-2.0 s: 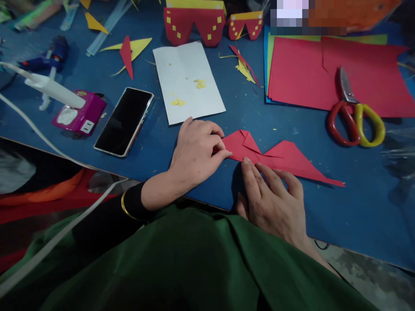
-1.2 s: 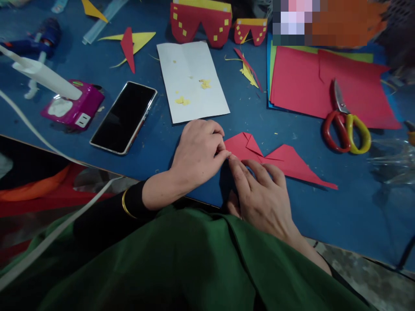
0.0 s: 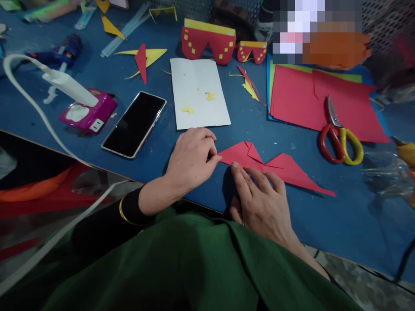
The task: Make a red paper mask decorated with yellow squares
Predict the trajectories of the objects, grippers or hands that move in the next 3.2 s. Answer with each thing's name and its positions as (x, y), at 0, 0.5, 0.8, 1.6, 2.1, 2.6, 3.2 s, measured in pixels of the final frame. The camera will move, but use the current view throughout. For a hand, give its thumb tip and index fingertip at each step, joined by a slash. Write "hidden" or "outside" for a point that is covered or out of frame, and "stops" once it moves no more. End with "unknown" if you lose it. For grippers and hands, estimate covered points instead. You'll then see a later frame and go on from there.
left hand: (216, 153)/(213, 160) (216, 154)/(213, 159) (207, 152)/(206, 158) (214, 178)/(218, 160) (224, 190)/(229, 161) (243, 209)/(236, 163) (262, 226)/(269, 181)
right hand: (236, 195)/(233, 164) (226, 191)/(221, 162) (226, 193)/(221, 164) (225, 192)/(223, 163) (230, 191)/(229, 163) (274, 202)/(282, 178) (313, 205)/(322, 187)

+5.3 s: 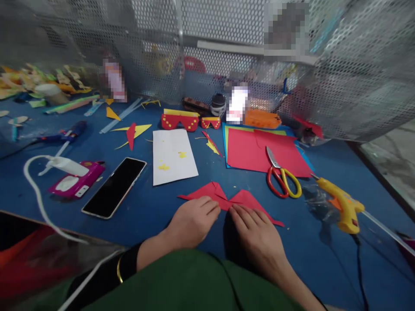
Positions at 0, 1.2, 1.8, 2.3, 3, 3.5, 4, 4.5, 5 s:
left hand: (215, 216)/(220, 213) (265, 222)/(267, 221) (220, 241)/(223, 214) (219, 247)/(227, 216) (223, 248)/(230, 217) (222, 249)/(231, 218) (223, 250)/(230, 216) (215, 241)/(219, 212) (197, 229)/(194, 202)

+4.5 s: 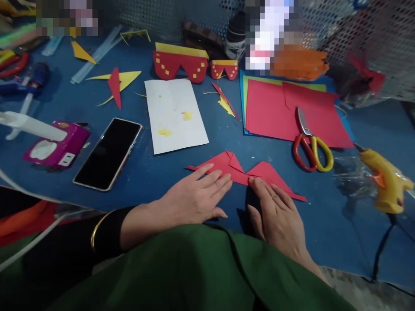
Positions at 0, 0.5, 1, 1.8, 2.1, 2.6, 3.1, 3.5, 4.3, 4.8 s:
left hand: (228, 214)/(232, 184) (208, 202)/(203, 173) (240, 225)/(245, 187) (226, 216)/(225, 178) (205, 205)/(193, 168) (234, 219)/(239, 186) (235, 217)/(240, 187) (234, 184)/(236, 183) (243, 179)/(237, 180) (242, 178)/(235, 178)
right hand: (251, 204)/(252, 179) (249, 204)/(252, 180) (259, 212)/(266, 184) (242, 209)/(248, 180) (244, 208)/(248, 179) (249, 210)/(253, 184) (306, 219)/(316, 200) (260, 186)/(253, 184) (252, 183)/(251, 182) (253, 179)/(252, 182)

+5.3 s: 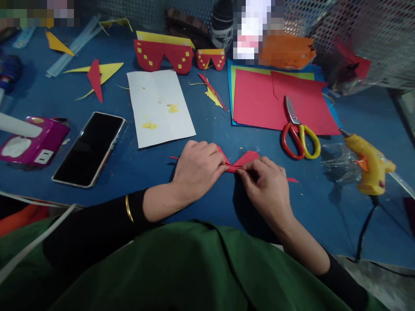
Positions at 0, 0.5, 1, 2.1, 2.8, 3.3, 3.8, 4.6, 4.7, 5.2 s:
left hand: (229, 164)/(219, 166) (229, 165)/(223, 166) (236, 194)/(231, 176) (238, 202)/(236, 174) (238, 201)/(243, 171) (237, 199)/(243, 171) (237, 198)/(243, 171) (235, 199)/(240, 170) (235, 198)/(239, 170) (233, 196)/(236, 172)
right hand: (241, 168)/(242, 174) (242, 168)/(242, 173) (246, 168)/(244, 170) (252, 171)/(254, 169) (263, 172)/(264, 169) (275, 174)/(279, 173) (286, 176)/(291, 175) (243, 194)/(245, 171) (249, 196)/(254, 171) (244, 199)/(251, 169)

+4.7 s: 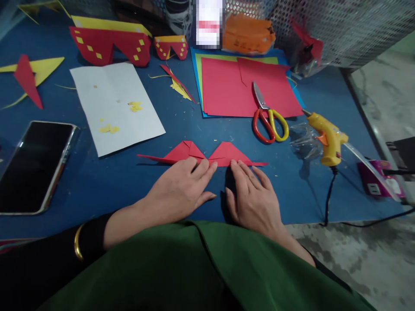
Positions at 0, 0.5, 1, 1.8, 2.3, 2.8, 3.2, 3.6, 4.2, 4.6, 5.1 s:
left hand: (215, 193)/(215, 164) (213, 191)/(213, 167) (190, 160)/(188, 165) (178, 158)/(174, 167) (198, 186)/(198, 166) (185, 184)/(179, 164) (158, 185)/(153, 164) (198, 204)/(200, 176) (203, 199)/(203, 171) (209, 197)/(207, 169) (200, 164)/(200, 165)
right hand: (228, 188)/(229, 163) (221, 192)/(223, 162) (203, 194)/(201, 165) (199, 197)/(197, 167) (201, 197)/(199, 168) (205, 197)/(199, 168) (205, 196)/(198, 169) (213, 197)/(208, 170) (241, 184)/(241, 163) (245, 179)/(243, 168) (222, 168)/(218, 169)

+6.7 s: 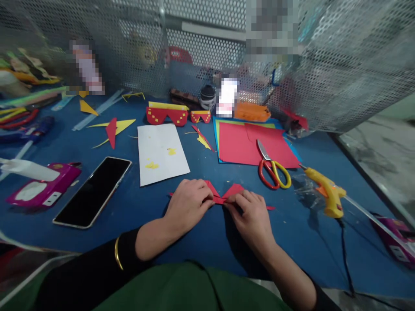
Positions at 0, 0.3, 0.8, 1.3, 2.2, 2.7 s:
left hand: (212, 200)/(210, 202) (211, 200)/(211, 202) (223, 222)/(222, 207) (224, 225)/(225, 206) (223, 227)/(224, 205) (222, 234)/(222, 206)
right hand: (227, 201)/(226, 204) (226, 201)/(225, 204) (230, 208)/(226, 205) (225, 224)/(225, 206) (260, 223)/(265, 204) (230, 226)/(232, 205)

